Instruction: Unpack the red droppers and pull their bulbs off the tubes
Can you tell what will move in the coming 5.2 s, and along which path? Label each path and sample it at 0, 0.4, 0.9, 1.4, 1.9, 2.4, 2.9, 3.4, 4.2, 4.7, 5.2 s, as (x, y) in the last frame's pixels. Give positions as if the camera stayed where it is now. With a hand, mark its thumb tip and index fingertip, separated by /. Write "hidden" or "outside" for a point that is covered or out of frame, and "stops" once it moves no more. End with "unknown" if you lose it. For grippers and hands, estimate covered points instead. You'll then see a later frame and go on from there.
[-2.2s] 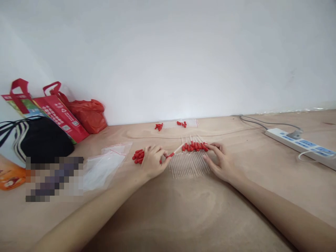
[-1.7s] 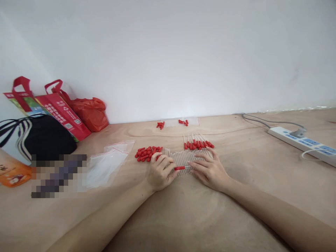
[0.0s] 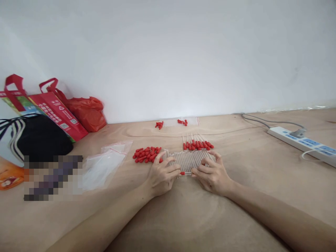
red rubber bulb: (182, 173) (147, 152) (149, 150) hidden hidden hidden hidden hidden hidden hidden hidden
clear glass dropper tube: (190, 174) (204, 153) (207, 159) (207, 161) hidden hidden hidden hidden hidden hidden hidden
red rubber bulb: (184, 146) (184, 146) (184, 146) (184, 146) (184, 146) (184, 153) (182, 163) (185, 168) (174, 164) (138, 144) (138, 147)
clear glass dropper tube: (183, 139) (183, 139) (183, 139) (183, 139) (183, 139) (187, 148) (194, 163) (193, 169) (207, 152) (213, 153) (213, 158)
left hand: (175, 171)/(179, 174) (154, 151)/(152, 147) (154, 150)/(148, 151) (164, 150)/(161, 150) (185, 143)/(180, 146) unknown
right hand: (196, 173)/(194, 173) (209, 157)/(202, 152) (211, 154)/(208, 153) (207, 157)/(204, 155) (207, 158)/(204, 158) (207, 156)/(204, 153) (196, 167)/(193, 156) (194, 169)/(189, 167) (209, 158)/(204, 158) (219, 155)/(215, 153) (217, 157)/(212, 156)

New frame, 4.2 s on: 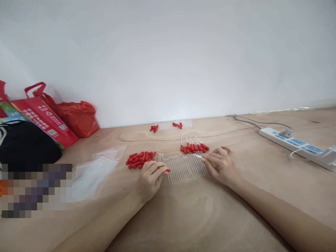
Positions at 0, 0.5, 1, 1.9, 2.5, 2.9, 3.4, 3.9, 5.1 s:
red rubber bulb: (167, 171) (131, 150) (131, 153) (132, 156) hidden hidden hidden hidden hidden
clear glass dropper tube: (200, 157) (207, 157) (207, 161) (208, 162) hidden hidden hidden hidden hidden
red rubber bulb: (182, 148) (182, 148) (182, 148) (182, 148) (180, 147) (171, 166) (177, 173) (178, 180) (132, 153)
clear glass dropper tube: (181, 141) (181, 141) (181, 141) (181, 141) (181, 140) (182, 163) (186, 173) (186, 180) (209, 160)
left hand: (167, 171)/(169, 171) (131, 152)/(131, 145) (134, 153)/(130, 151) (139, 149)/(139, 150) (181, 144)/(178, 148) (170, 166)/(169, 169) (177, 175)/(177, 172) (177, 178)/(177, 181) (136, 154)/(132, 153)
right hand: (203, 162)/(199, 162) (214, 158)/(210, 156) (211, 160)/(207, 159) (210, 157)/(206, 159) (209, 157)/(206, 159) (201, 163)/(199, 149) (189, 174)/(186, 172) (191, 179)/(190, 180) (212, 160)/(208, 159)

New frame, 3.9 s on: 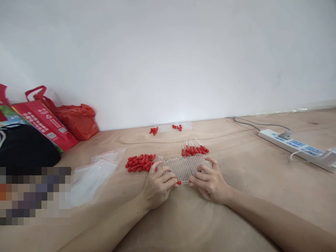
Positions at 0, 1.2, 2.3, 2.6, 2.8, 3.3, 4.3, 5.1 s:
red rubber bulb: (178, 183) (132, 156) (154, 147) (150, 152) stops
clear glass dropper tube: (186, 183) (209, 162) (211, 164) (210, 166) (210, 166) hidden hidden hidden
red rubber bulb: (183, 153) (183, 153) (183, 153) (183, 153) (183, 153) (183, 152) (178, 185) (136, 143)
clear glass dropper tube: (183, 144) (183, 144) (183, 144) (183, 144) (183, 144) (184, 144) (185, 185) (212, 157)
left hand: (177, 181)/(177, 184) (136, 157)/(132, 155) (153, 149)/(153, 148) (156, 147)/(151, 150) (176, 147)/(170, 149) (185, 146)/(181, 153) (179, 186)/(178, 186) (141, 145)/(139, 142)
right hand: (191, 182)/(190, 183) (212, 162)/(209, 162) (212, 159)/(209, 159) (211, 159)/(208, 160) (212, 159)/(208, 159) (213, 157)/(210, 156) (189, 184)/(184, 184) (217, 160)/(216, 163)

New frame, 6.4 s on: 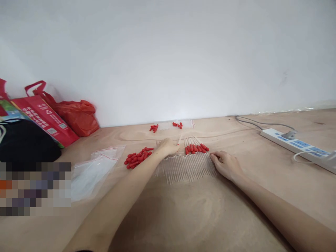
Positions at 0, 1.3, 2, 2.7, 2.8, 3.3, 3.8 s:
red rubber bulb: (177, 146) (176, 187) (134, 145) hidden hidden hidden hidden
clear glass dropper tube: (180, 139) (184, 186) (214, 156) (214, 162) (214, 163) hidden hidden
red rubber bulb: hidden (186, 152) (186, 152) (187, 150) (187, 149) (163, 160) (173, 179)
clear glass dropper tube: hidden (184, 143) (184, 143) (185, 142) (184, 141) (175, 155) (183, 178)
left hand: (178, 147)/(175, 152) (174, 186)/(172, 187) (141, 147)/(137, 151) (189, 152)/(180, 155) (192, 153)/(182, 155) (162, 161)/(160, 162) (173, 180)/(172, 176)
right hand: (213, 155)/(209, 156) (196, 182)/(191, 183) (219, 159)/(216, 159) (214, 158)/(212, 160) (215, 157)/(212, 160) (206, 162)/(202, 156) (189, 178)/(184, 176)

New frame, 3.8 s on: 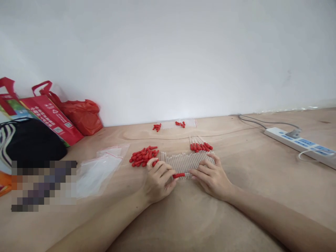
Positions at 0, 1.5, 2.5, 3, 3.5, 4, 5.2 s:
red rubber bulb: (179, 176) (136, 143) hidden hidden hidden hidden hidden
clear glass dropper tube: (189, 175) (218, 162) (220, 162) hidden hidden hidden hidden
red rubber bulb: (192, 147) (192, 147) (192, 146) (179, 154) (181, 174) (182, 180) (123, 154)
clear glass dropper tube: (190, 140) (190, 140) (191, 138) (187, 145) (192, 173) (189, 180) (210, 158)
left hand: (178, 177)/(177, 174) (145, 144)/(140, 148) (201, 153)/(192, 149) (178, 157)/(176, 158) (177, 176)/(177, 175) (182, 181)/(180, 182) (132, 153)/(128, 153)
right hand: (194, 176)/(189, 173) (220, 159)/(217, 160) (221, 153)/(218, 157) (215, 155)/(211, 151) (193, 173)/(189, 171) (194, 179)/(191, 179) (211, 157)/(206, 157)

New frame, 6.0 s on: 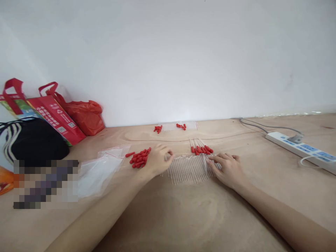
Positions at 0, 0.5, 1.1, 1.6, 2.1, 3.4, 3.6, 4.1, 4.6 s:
red rubber bulb: (193, 150) (195, 146) (175, 176) (176, 180) (179, 184) (124, 155) (130, 155) stops
clear glass dropper tube: (191, 142) (197, 140) (187, 176) (186, 179) (187, 183) (210, 165) (208, 168) (217, 167) hidden
glass dropper with red bulb: hidden hidden (193, 148) (193, 148) (193, 148) (193, 148) (193, 148) (193, 148) (188, 157)
left hand: (174, 155)/(172, 157) (200, 146)/(196, 151) (173, 177)/(171, 177) (179, 183)/(179, 178) (177, 185)/(176, 187) (133, 154)/(129, 155) (127, 152)/(126, 155) (185, 152)/(183, 154) unknown
right hand: (209, 161)/(208, 161) (214, 159)/(212, 161) (192, 182)/(188, 172) (191, 180)/(190, 179) (193, 183)/(191, 183) (212, 164)/(208, 163) (209, 164)/(207, 165) (214, 158)/(214, 162) (213, 158)/(212, 162)

